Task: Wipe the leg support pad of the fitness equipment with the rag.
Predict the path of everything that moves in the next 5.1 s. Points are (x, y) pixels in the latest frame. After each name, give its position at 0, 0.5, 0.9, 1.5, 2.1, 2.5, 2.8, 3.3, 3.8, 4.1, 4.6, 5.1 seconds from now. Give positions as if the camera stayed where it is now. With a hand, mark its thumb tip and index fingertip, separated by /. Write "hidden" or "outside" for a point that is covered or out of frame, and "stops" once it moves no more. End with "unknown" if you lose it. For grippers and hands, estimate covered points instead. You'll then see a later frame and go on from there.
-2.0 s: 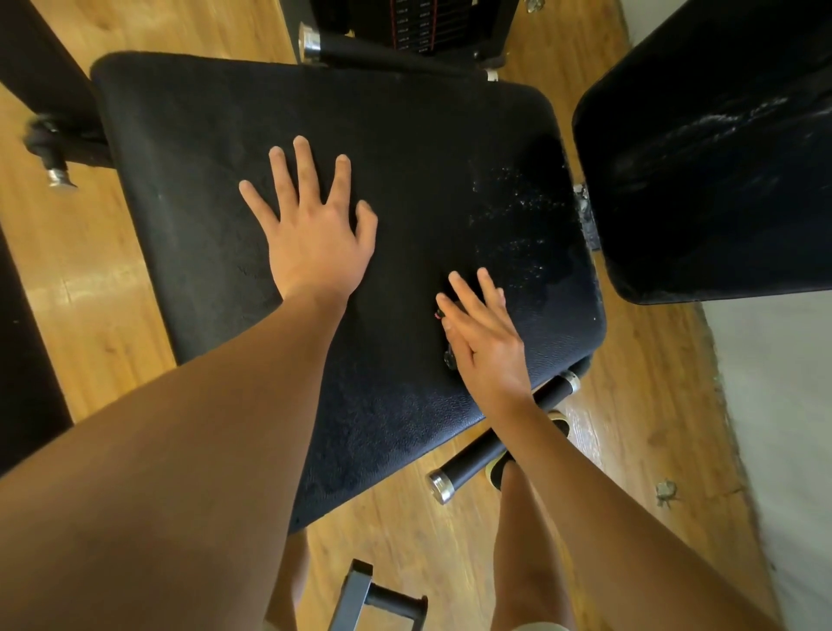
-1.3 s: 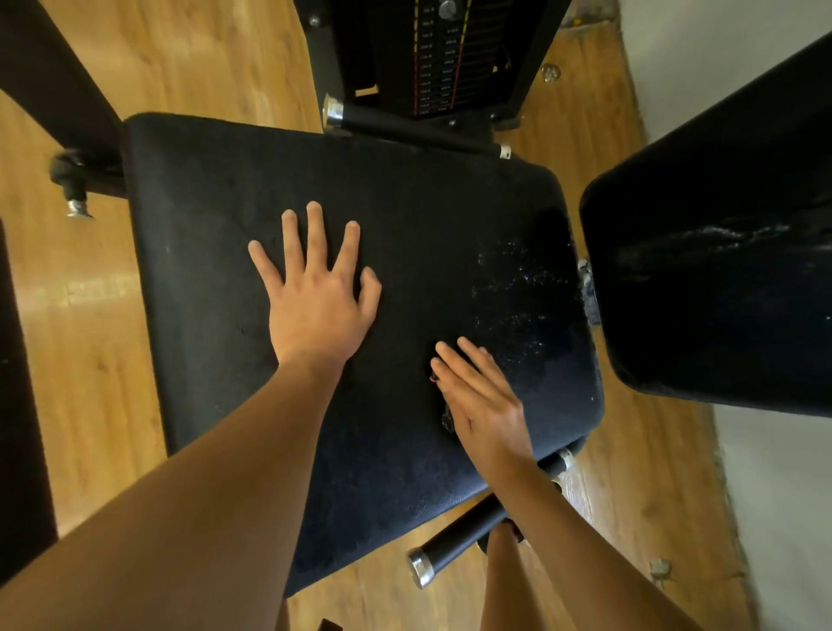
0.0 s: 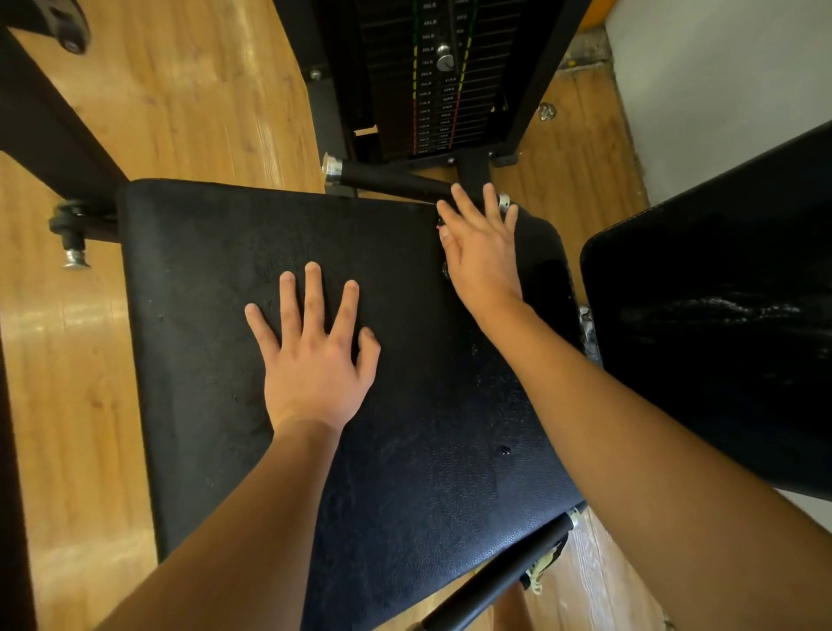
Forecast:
small dark rag: (451, 255) (451, 269) (455, 303) (456, 320) (449, 336) (447, 312) (447, 353) (451, 373) (451, 370) (449, 346) (451, 361) (456, 408)
right hand: (450, 226)/(444, 203) (452, 236)/(449, 208) (457, 276)/(453, 248) (456, 292)/(451, 267) (451, 306)/(446, 280) (448, 282)/(444, 256) (444, 326)/(439, 301) (448, 345)/(442, 321) (451, 342)/(445, 314) (448, 316)/(445, 289) (451, 335)/(447, 309) (452, 377)/(448, 350)

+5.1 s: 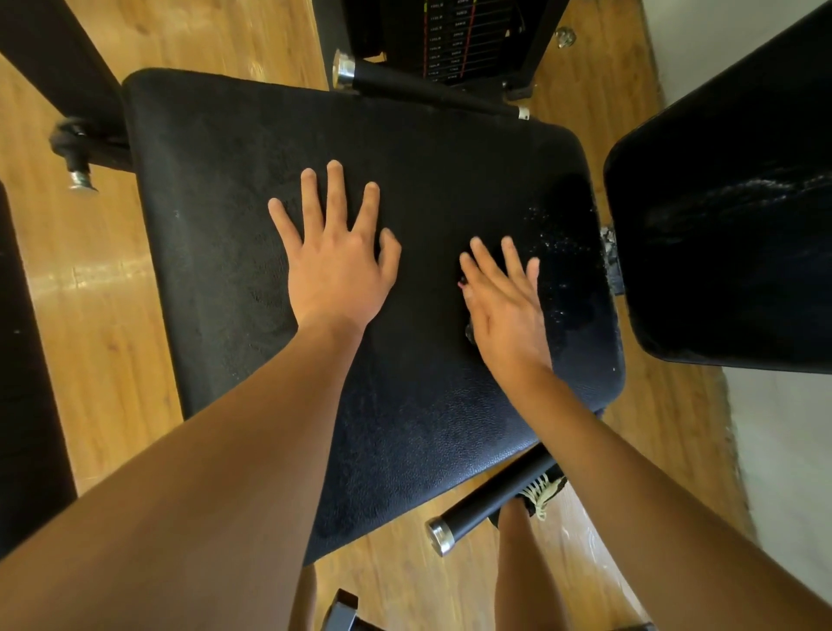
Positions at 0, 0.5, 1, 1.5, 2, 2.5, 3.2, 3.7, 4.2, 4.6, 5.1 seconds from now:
small dark rag: (473, 317) (481, 352) (488, 407) (492, 417) (493, 426) (507, 359) (482, 153) (484, 174) (484, 199) (486, 223) (488, 233)
left hand: (382, 227)/(364, 182) (383, 228)/(365, 183) (384, 228)/(364, 182) (383, 227)/(363, 183) (384, 228)/(364, 182) (412, 219)/(386, 170) stops
right hand: (471, 285)/(466, 262) (480, 321)/(475, 293) (491, 378)/(484, 346) (498, 388)/(491, 358) (499, 398)/(492, 366) (511, 325)/(497, 306) (485, 118)/(477, 99) (482, 141)/(473, 123) (483, 166)/(475, 145) (488, 194)/(479, 170) (491, 206)/(485, 179)

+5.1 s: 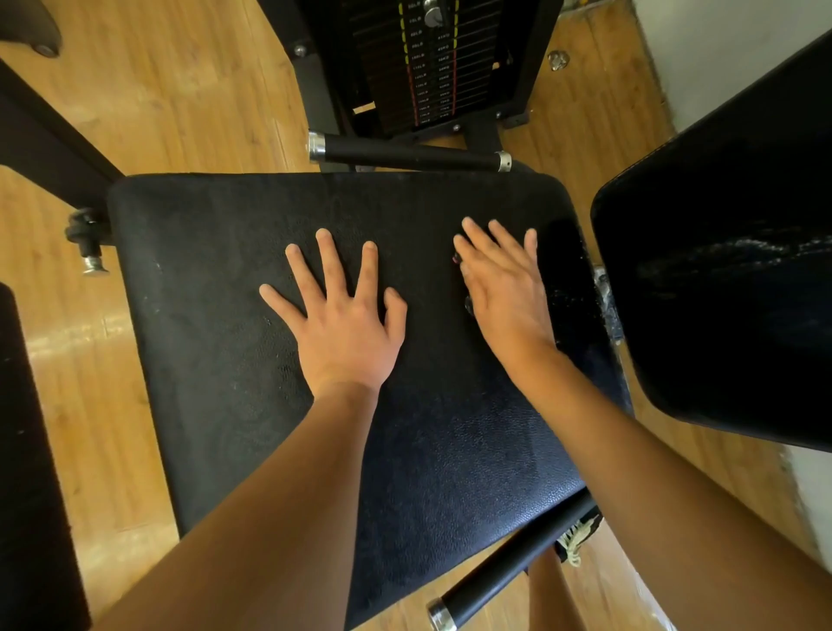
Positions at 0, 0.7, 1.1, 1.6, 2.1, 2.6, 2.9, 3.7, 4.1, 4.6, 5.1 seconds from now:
small dark rag: (472, 291) (483, 334) (473, 287) (473, 289) (487, 363) (477, 327) (486, 365) (491, 372) (484, 347) (479, 335) (523, 441)
right hand: (473, 265)/(465, 237) (481, 308)/(473, 280) (473, 260)/(468, 235) (471, 261)/(465, 236) (485, 333)/(476, 306) (477, 298)/(470, 272) (483, 335)/(474, 310) (485, 344)/(474, 317) (479, 319)/(469, 291) (474, 308)/(465, 283) (514, 410)/(504, 383)

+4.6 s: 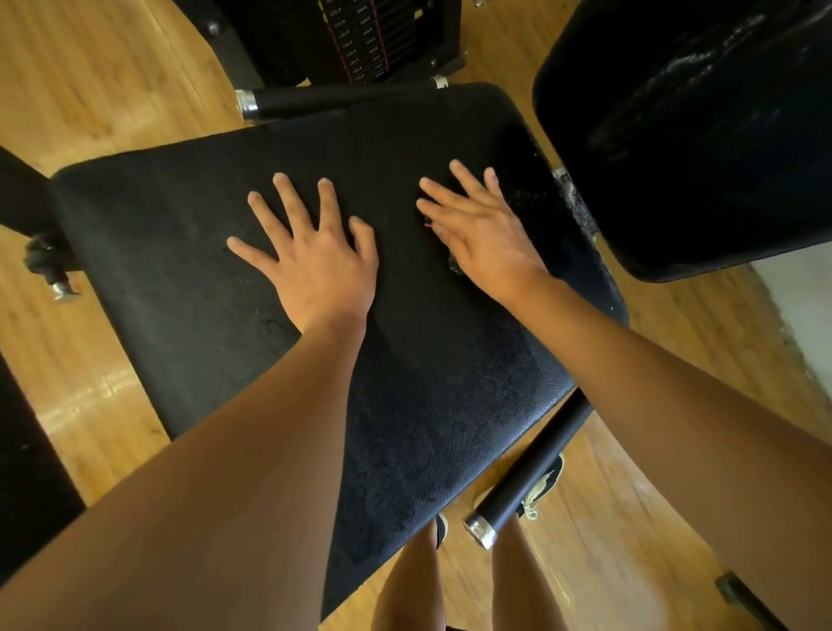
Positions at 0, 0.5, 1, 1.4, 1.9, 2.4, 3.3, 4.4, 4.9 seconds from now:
small dark rag: (454, 252) (519, 342) (524, 349) (505, 294) (446, 137) (460, 159) (460, 142) (463, 152) (476, 183)
right hand: (442, 225)/(427, 204) (504, 315)/(488, 292) (515, 322)/(497, 297) (496, 270)/(481, 251) (433, 112)/(424, 107) (452, 132)/(438, 118) (448, 110)/(435, 96) (451, 119)/(439, 103) (463, 157)/(452, 138)

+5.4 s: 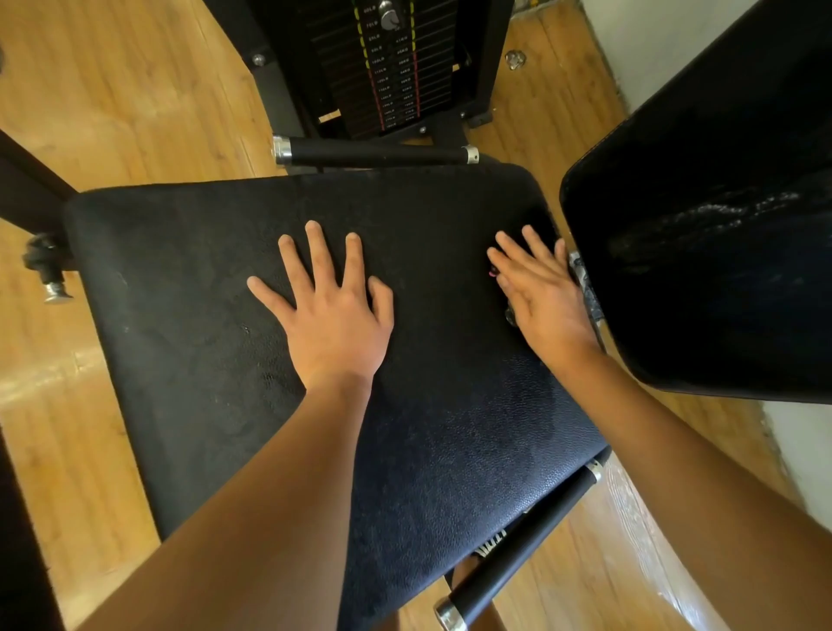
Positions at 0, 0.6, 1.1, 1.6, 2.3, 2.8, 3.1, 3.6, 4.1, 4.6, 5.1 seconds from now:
small dark rag: (512, 302) (522, 325) (533, 349) (520, 321) (537, 353) (547, 388) (559, 432) (553, 396) (501, 208) (513, 241) (519, 258)
left hand: (368, 277)/(345, 237) (369, 277)/(346, 236) (371, 277)/(347, 236) (380, 278)/(360, 240) (441, 372)/(443, 319) stops
right hand: (502, 277)/(491, 256) (515, 300)/(502, 274) (526, 324)/(513, 296) (516, 295)/(505, 269) (537, 329)/(528, 300) (544, 364)/(536, 335) (558, 404)/(547, 375) (548, 369)/(533, 346) (495, 188)/(484, 173) (516, 226)/(509, 179) (523, 245)/(515, 196)

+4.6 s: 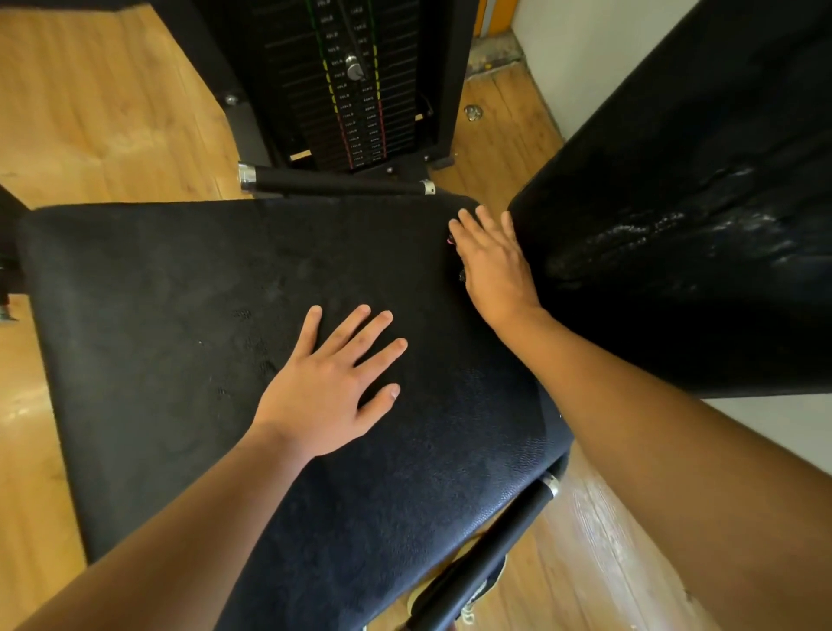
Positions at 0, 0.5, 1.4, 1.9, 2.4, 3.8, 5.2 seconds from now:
small dark rag: (465, 265) (471, 281) (484, 299) (491, 318) (511, 360) (534, 438) (516, 447)
left hand: (391, 384)/(393, 341) (391, 383)/(395, 340) (391, 384)/(394, 340) (392, 383)/(393, 339) (395, 383)/(396, 338) (392, 379)/(396, 339) (417, 412)/(437, 368)
right hand: (468, 251)/(460, 210) (474, 269)/(466, 224) (491, 282)/(478, 235) (496, 306)/(483, 259) (522, 343)/(500, 302) (543, 424)/(541, 387) (535, 443)/(559, 426)

